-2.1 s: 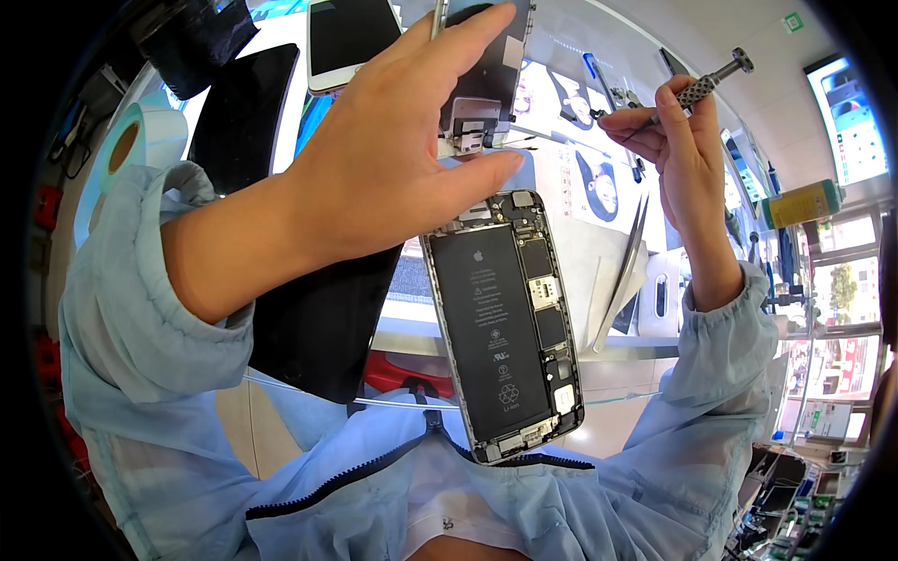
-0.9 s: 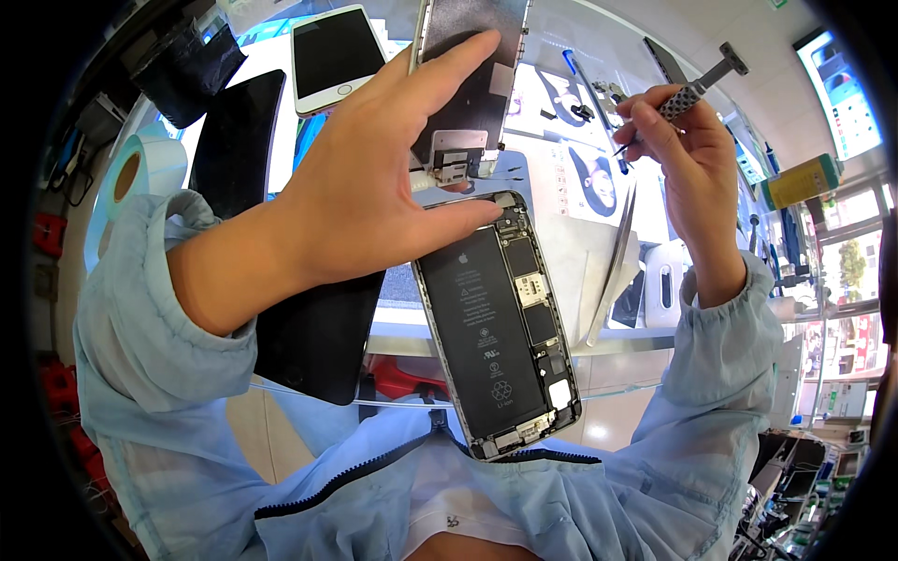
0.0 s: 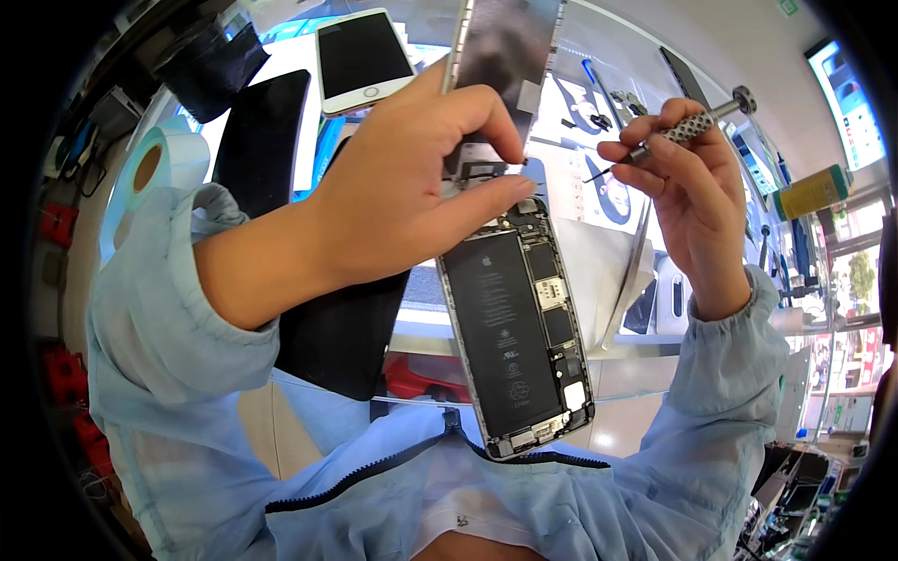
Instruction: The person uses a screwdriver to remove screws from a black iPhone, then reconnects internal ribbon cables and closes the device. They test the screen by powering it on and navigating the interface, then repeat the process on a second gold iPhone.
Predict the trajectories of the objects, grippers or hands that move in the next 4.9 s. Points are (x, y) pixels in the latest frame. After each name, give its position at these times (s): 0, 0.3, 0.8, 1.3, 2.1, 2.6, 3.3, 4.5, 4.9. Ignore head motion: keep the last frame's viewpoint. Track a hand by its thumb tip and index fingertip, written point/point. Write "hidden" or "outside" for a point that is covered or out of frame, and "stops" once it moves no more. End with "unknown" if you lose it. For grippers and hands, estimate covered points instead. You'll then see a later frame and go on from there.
silver precision screwdriver: (683, 130) (652, 133) (651, 130) (682, 134) (642, 155) (634, 155) (616, 138) (614, 114) (618, 135)
white iPhone screen assembly: (505, 67) (519, 56) (527, 60) (516, 62) (500, 62) stops
left hand: (494, 194)/(493, 158) (518, 201)/(522, 163) (523, 196)/(505, 177) (509, 199)/(512, 160) (475, 184)/(537, 79) (477, 183)/(537, 79) (479, 182)/(543, 79) (485, 189)/(555, 80) (491, 200)/(553, 83)
right hand: (667, 137)/(657, 112) (653, 140)/(632, 103) (643, 142)/(625, 99) (660, 140)/(655, 94) (594, 180)/(615, 119) (586, 179)/(609, 122) (566, 180)/(677, 59) (572, 144)/(684, 20) (551, 144)/(692, 10)

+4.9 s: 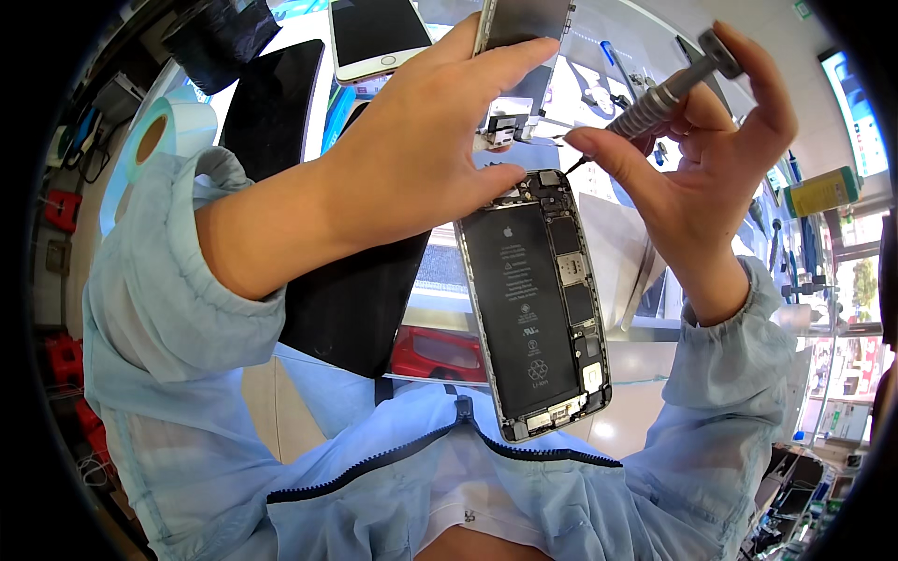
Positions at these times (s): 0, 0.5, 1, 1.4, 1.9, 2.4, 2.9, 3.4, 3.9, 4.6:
silver precision screwdriver: (648, 109) (643, 103) (644, 110) (760, 104) (720, 213) (702, 253) hidden hidden hidden hidden
white iPhone screen assembly: (526, 28) (531, 26) (528, 27) (523, 13) (532, 25) (517, 47) (573, 70) (591, 71) (563, 70) (604, 55)
left hand: (514, 170)/(583, 56) (510, 161)/(585, 53) (514, 159)/(588, 51) (512, 103)/(566, 38) (477, 85)/outside (468, 96)/(500, 30) (509, 136)/(526, 25) (513, 167)/(496, 155) (502, 165)/(487, 147) (504, 160)/(474, 139)
right hand: (579, 116)/outside (617, 129)/(721, 23) (607, 131)/(719, 36) unknown

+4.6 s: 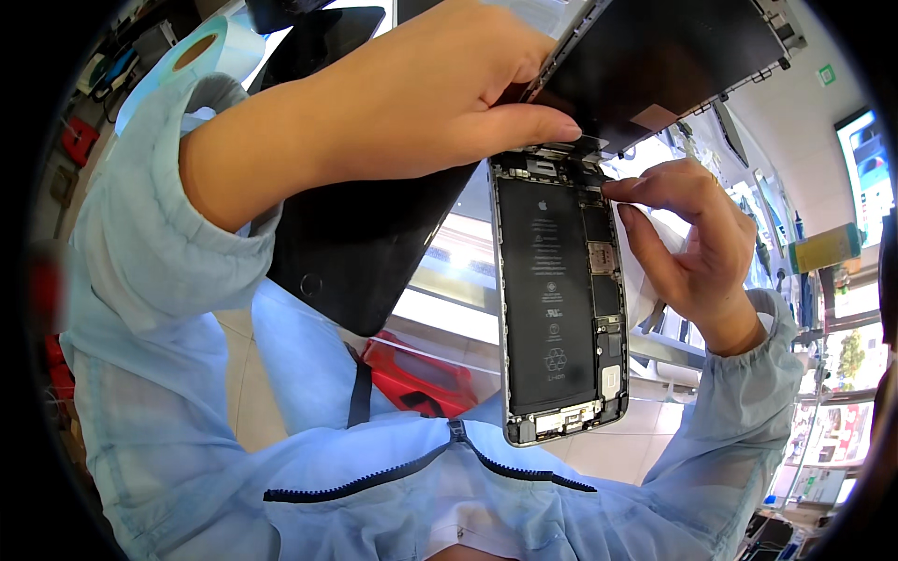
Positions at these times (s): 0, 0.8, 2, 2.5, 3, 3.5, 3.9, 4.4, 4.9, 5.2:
white iPhone screen assembly: (652, 59) (653, 57) (648, 57) (643, 63) (644, 64) (648, 64) (648, 61) (651, 59) (664, 43) outside
left hand: (548, 139)/(519, 119) (558, 135)/(552, 118) (560, 133)/(567, 116) (544, 134)/(562, 108) (546, 129)/(553, 109) (547, 131)/(565, 105) (554, 133)/(567, 107) (551, 136)/(565, 108) (534, 141)/(549, 113) (544, 48)/(544, 33)
right hand: (628, 209)/(636, 191) (622, 210)/(621, 189) (623, 208)/(621, 176) (620, 210)/(617, 170) (626, 208)/(629, 166) (619, 206)/(621, 168) (620, 213)/(614, 189) (620, 210)/(629, 195) (644, 176)/(671, 170) (692, 146)/(716, 132)

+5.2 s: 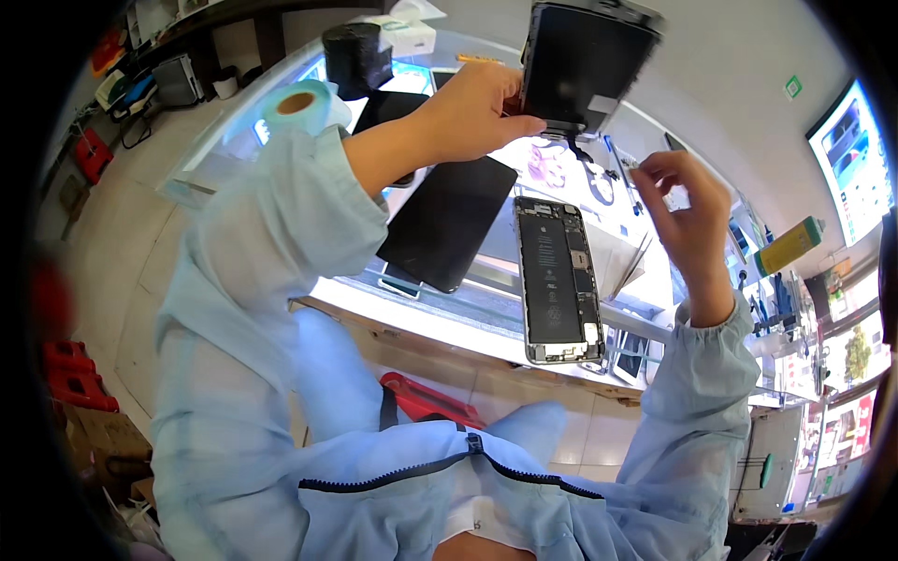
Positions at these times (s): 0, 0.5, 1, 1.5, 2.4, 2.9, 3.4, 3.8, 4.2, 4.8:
white iPhone screen assembly: (584, 65) (423, 129) (415, 124) (401, 125) stops
black iPhone screen assembly: (449, 220) (448, 218) (554, 148) (652, 156) (603, 131) (628, 135) stops
left hand: (535, 133)/(535, 122) (391, 92)/(414, 82) (364, 101)/(396, 100) (561, 180)/(565, 151) (551, 196)/(538, 180) (546, 195)/(545, 174) (552, 199)/(550, 183) (557, 199)/(554, 185) (557, 202)/(558, 186) (552, 186)/(551, 177)
right hand: (625, 183)/(638, 172) (453, 293)/(450, 266) (634, 175)/(624, 145) (737, 162)/(721, 136) (657, 166)/(688, 126) (604, 235)/(610, 221) (600, 227)/(604, 211) (598, 227)/(606, 208) (596, 228)/(603, 210) (595, 241)/(581, 220)

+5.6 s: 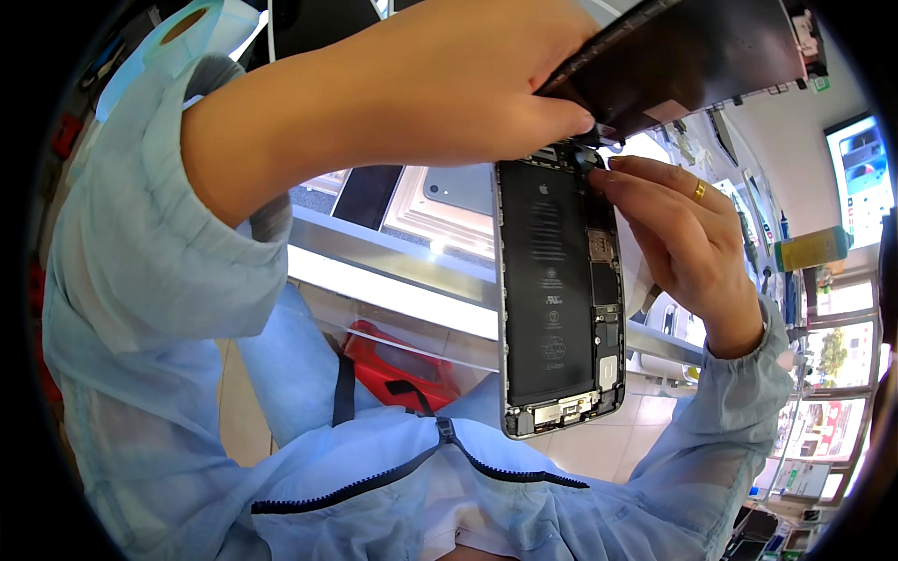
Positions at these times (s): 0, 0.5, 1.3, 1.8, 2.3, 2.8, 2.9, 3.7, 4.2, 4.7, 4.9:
black iPhone screen assembly: (681, 65) (686, 69) (637, 61) (638, 70) (602, 50) (606, 61) (614, 66) (617, 69) (629, 73) (670, 76) (649, 68)
left hand: (590, 129)/(553, 114) (587, 135)/(563, 118) (581, 99)/outside (502, 124)/(581, 156) (496, 118)/(570, 162) (497, 111)/(552, 137) (500, 112)/(555, 138) (507, 129)/(578, 168) (524, 134)/(574, 167) (511, 131)/(579, 164) (497, 121)/(573, 153)
right hand: (630, 224)/(616, 184) (627, 206)/(621, 187) (621, 200)/(623, 175) (620, 198)/(627, 168) (631, 191)/(644, 168) (616, 204)/(625, 181) (615, 205)/(620, 182) (624, 193)/(629, 174) (621, 204)/(622, 182) (650, 180)/(656, 159) (651, 178)/(656, 159)

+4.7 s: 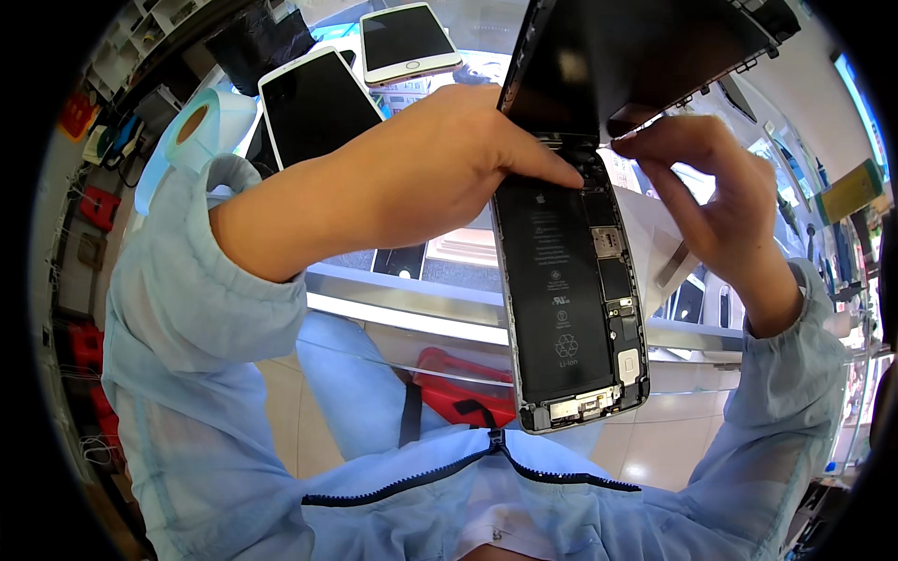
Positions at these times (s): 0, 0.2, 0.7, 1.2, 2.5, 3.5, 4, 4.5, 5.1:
black iPhone screen assembly: (631, 53) (609, 52) (627, 52) (625, 58) (645, 36) (615, 45) (608, 33) (606, 42) (594, 53)
left hand: (497, 156)/(570, 170) (483, 150)/(562, 161) (489, 152)/(569, 167) (491, 157)/(569, 176) (514, 159)/(596, 149) (497, 151)/(583, 143) stops
right hand: (645, 168)/(641, 145) (647, 164)/(641, 145) (621, 197)/(612, 172) (622, 197)/(610, 172) (638, 185)/(631, 164) (634, 178)/(641, 149) (634, 191)/(636, 149) (627, 189)/(630, 157) (628, 193)/(620, 162)

